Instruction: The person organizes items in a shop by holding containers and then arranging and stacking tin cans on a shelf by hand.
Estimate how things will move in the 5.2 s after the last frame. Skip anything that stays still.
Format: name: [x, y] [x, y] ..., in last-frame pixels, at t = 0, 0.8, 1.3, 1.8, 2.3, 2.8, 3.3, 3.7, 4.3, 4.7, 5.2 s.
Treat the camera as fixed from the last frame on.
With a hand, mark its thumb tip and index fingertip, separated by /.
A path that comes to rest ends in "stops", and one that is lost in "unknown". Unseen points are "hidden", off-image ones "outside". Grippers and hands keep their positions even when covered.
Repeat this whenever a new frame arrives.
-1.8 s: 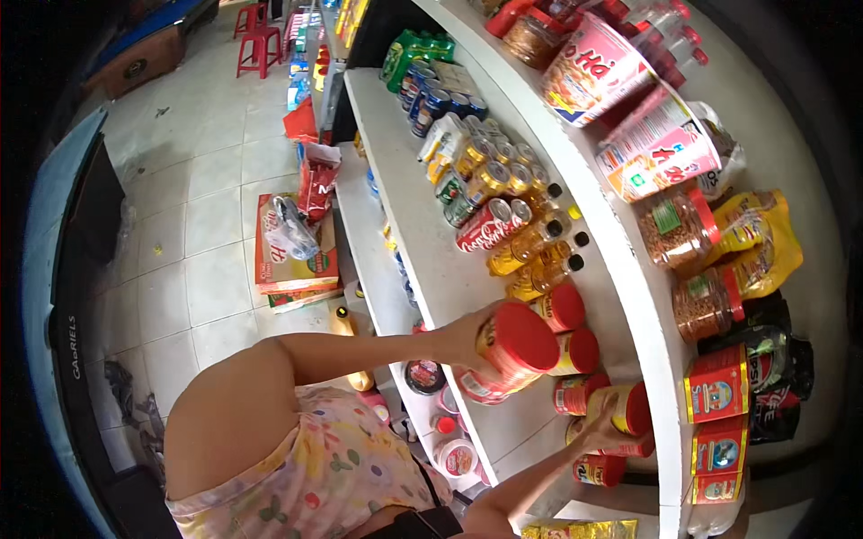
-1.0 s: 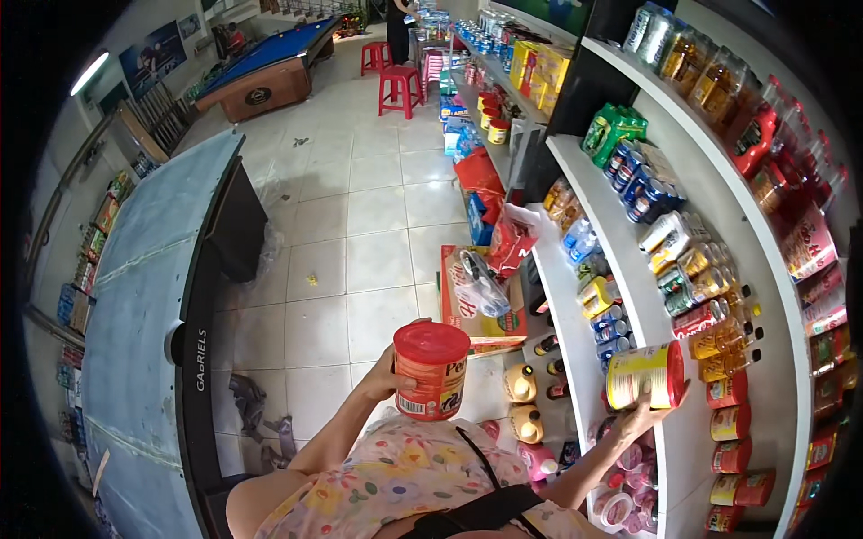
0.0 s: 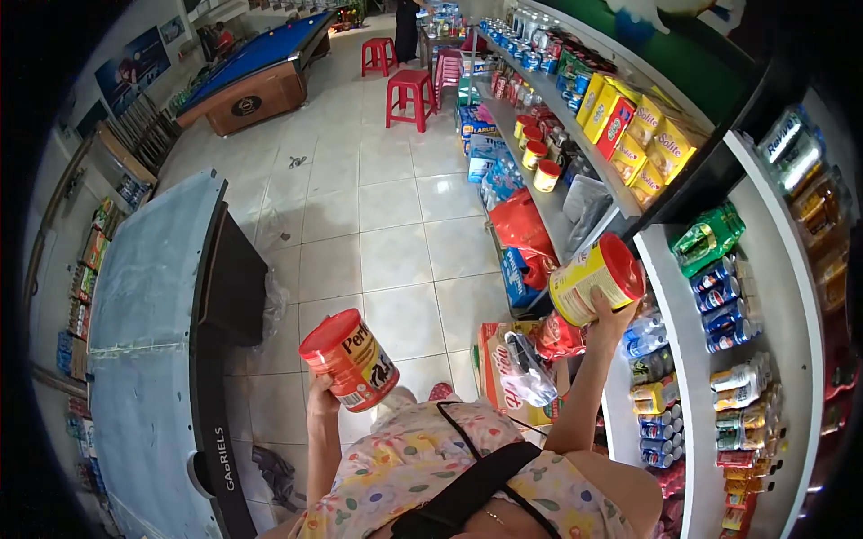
red canister with red lid: [349, 360] [377, 161] [431, 107] [461, 91] [492, 93] hidden hidden hidden [500, 89] stops
yellow canister with red lid: [596, 280] [523, 127] [508, 107] [502, 99] [500, 99] hidden hidden hidden [508, 97] stops
blue tin can: hidden hidden [529, 60] [529, 60] [529, 60] [529, 60] [529, 60] [529, 60] [529, 60] [531, 62] [555, 77]
left hand: [326, 379]/[328, 338] [349, 153]/[371, 160] [423, 103]/[429, 110] [464, 96]/[457, 88] [493, 101]/[496, 95] [491, 122]/[496, 120] [490, 124]/[493, 126] [488, 123]/[488, 128] [474, 120]/[476, 124] [506, 69]/[510, 62] [523, 68]/[522, 56]
right hand: [592, 292]/[633, 271] [534, 149]/[560, 148] [505, 128]/[531, 127] [496, 118]/[519, 118] [496, 113]/[513, 123] [497, 127]/[511, 136] [494, 132]/[505, 139] [480, 132]/[490, 135] [504, 89]/[512, 92] [523, 69]/[547, 66] [550, 81]/[569, 84]

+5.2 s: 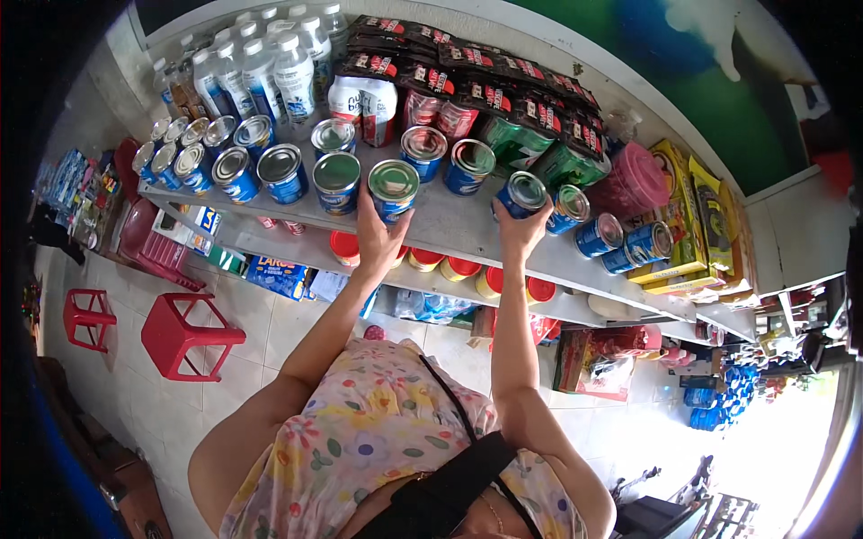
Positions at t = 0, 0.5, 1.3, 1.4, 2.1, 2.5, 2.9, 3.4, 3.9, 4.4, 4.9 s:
blue tin can: [392, 190] [394, 188] [411, 192] [415, 196] [400, 181] [394, 180] [392, 181] [387, 181] [467, 189] [588, 187] [585, 186]
blue tin can: [422, 152] [422, 152] [422, 152] [422, 152] [446, 164] [534, 155] [623, 216] [620, 215] [628, 219] stops
left hand: [411, 209]/[366, 176] [415, 209]/[374, 173] [424, 223]/[400, 158] [425, 227]/[411, 164] [422, 210]/[394, 166] [416, 203]/[384, 162] [412, 204]/[383, 167] [404, 203]/[375, 167] [478, 226]/[457, 169] [595, 216]/[581, 166] [584, 215]/[574, 163]
right hand: [497, 201]/[546, 191] [481, 210]/[527, 193] [472, 208]/[493, 195] [467, 179]/[487, 165] [427, 169]/[448, 143] [520, 156]/[566, 136] [617, 208]/[640, 202] [616, 218]/[635, 192] [519, 253]/[525, 234] [537, 253]/[552, 230] [534, 242]/[547, 227]

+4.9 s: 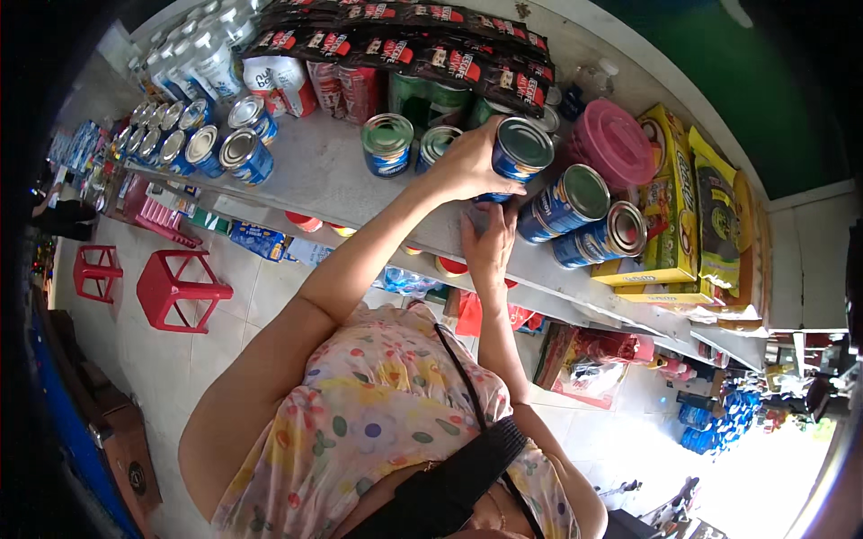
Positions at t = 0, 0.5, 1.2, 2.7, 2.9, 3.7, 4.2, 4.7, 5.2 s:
blue tin can: [387, 144] [387, 144] [384, 143] [462, 133] [459, 132] hidden hidden hidden hidden
blue tin can: [245, 156] [245, 156] [244, 159] [256, 156] [253, 156] [400, 98] [447, 120] [455, 129] [452, 127]
left hand: [520, 190]/[512, 124] [493, 182]/[476, 114] [274, 166]/[226, 167] [293, 164]/[246, 149] [290, 162]/[242, 149] [443, 132]/[423, 69] [480, 165]/[459, 93] [473, 180]/[453, 119] [242, 127]/[229, 113]
right hand: [467, 220]/[483, 203] [470, 230]/[484, 210] [371, 156]/[382, 115] [453, 143]/[473, 97] [455, 146]/[468, 93] [425, 170]/[488, 158] [439, 198]/[474, 183] [453, 198]/[478, 184] [325, 192]/[342, 162]

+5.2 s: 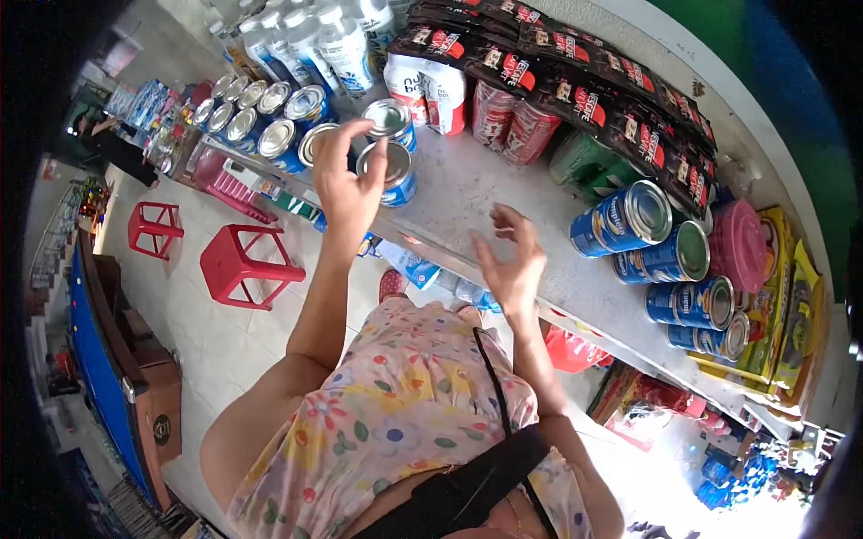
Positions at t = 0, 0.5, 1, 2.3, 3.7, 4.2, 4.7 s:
blue tin can: [388, 172] [412, 176] [558, 192] hidden [547, 206] stops
blue tin can: [391, 124] [391, 127] [392, 128] [577, 177] stops
blue tin can: [318, 146] [318, 146] [318, 146] [318, 146] [510, 179] [510, 178] hidden
blue tin can: [282, 144] [282, 144] [282, 144] [282, 144] [293, 161] [462, 132] [514, 144]
left hand: [383, 141]/[368, 121] [407, 132]/[378, 124] [402, 154]/[386, 104] [575, 222]/[570, 142] [310, 173]/[276, 149] [465, 170]/[453, 100] [511, 184]/[498, 108]
right hand: [476, 237]/[499, 208] [395, 203]/[439, 160] [528, 195]/[588, 200] [537, 225]/[577, 218] [469, 182]/[526, 175] [469, 196]/[528, 178] [473, 203]/[525, 189]

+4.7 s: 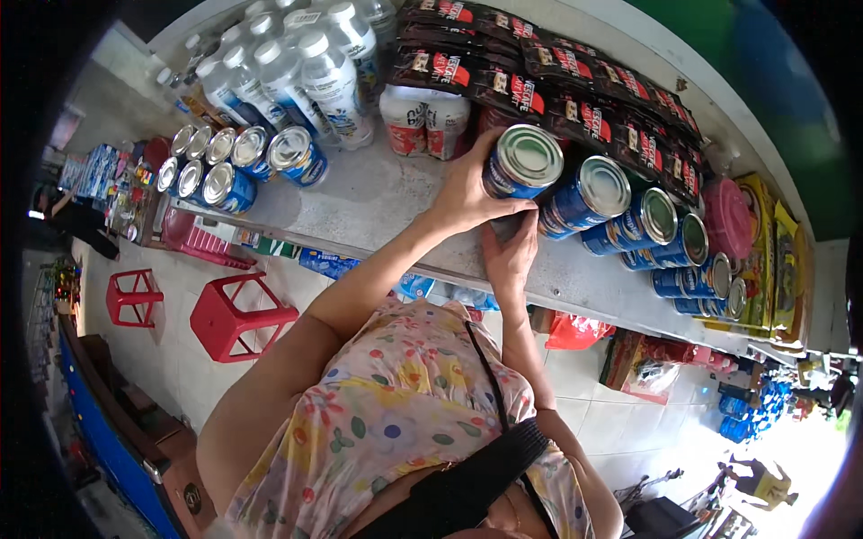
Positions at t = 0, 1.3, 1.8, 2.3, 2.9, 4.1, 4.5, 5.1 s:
blue tin can: [298, 155] [298, 155] [298, 155] [298, 155] [325, 164] [440, 202] [437, 199] [433, 195]
blue tin can: [228, 187] [228, 187] [228, 187] [228, 187] [230, 187] [445, 148] [455, 153] [410, 146]
left hand: [532, 207]/[506, 130] [524, 196]/[571, 152] [518, 193]/[524, 123] [250, 196]/[205, 203] [260, 182]/[216, 179] [462, 194]/[444, 115] [462, 200]/[444, 121] [432, 174]/[428, 105]
right hand: [484, 223]/[533, 202] [498, 222]/[550, 199] [503, 230]/[546, 210] [336, 207]/[354, 155] [320, 190]/[361, 148] [431, 224]/[479, 197] [437, 222]/[479, 198] [438, 216]/[481, 195]

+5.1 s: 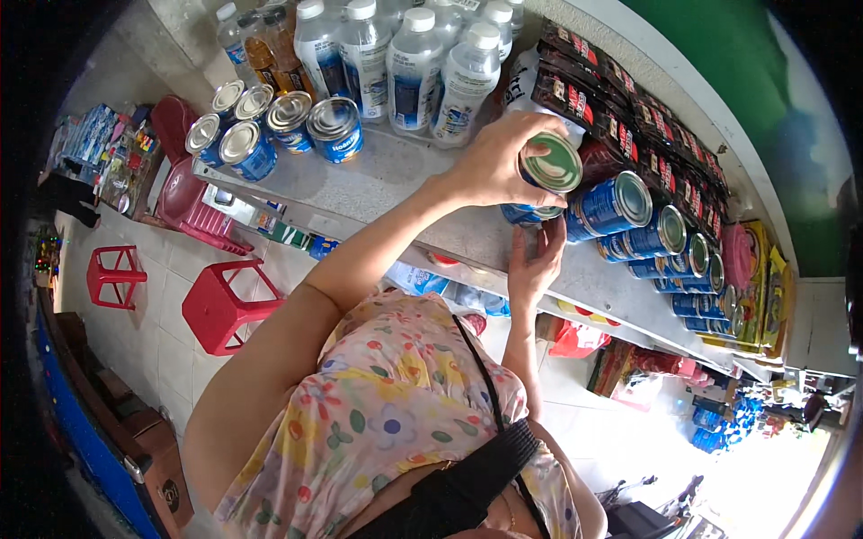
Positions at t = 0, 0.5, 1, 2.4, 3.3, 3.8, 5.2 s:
blue tin can: [547, 167] [565, 174] [561, 177] [561, 177] [561, 177] [561, 177] hidden
blue tin can: [336, 129] [336, 129] [336, 129] [469, 174] [468, 191] [458, 187] hidden
blue tin can: [248, 150] [248, 150] [248, 150] [287, 155] [485, 146] [483, 141] hidden
left hand: [555, 196]/[565, 133] [563, 223]/[567, 139] [507, 219]/[506, 157] [318, 166]/[275, 147] [494, 194]/[467, 118] [408, 214]/[383, 181] [234, 334]/[248, 342]
right hand: [519, 228]/[560, 215] [530, 217]/[571, 203] [541, 229]/[578, 217] [447, 198]/[502, 176] [444, 215]/[494, 185] [454, 237]/[498, 202] [288, 233]/[281, 226]

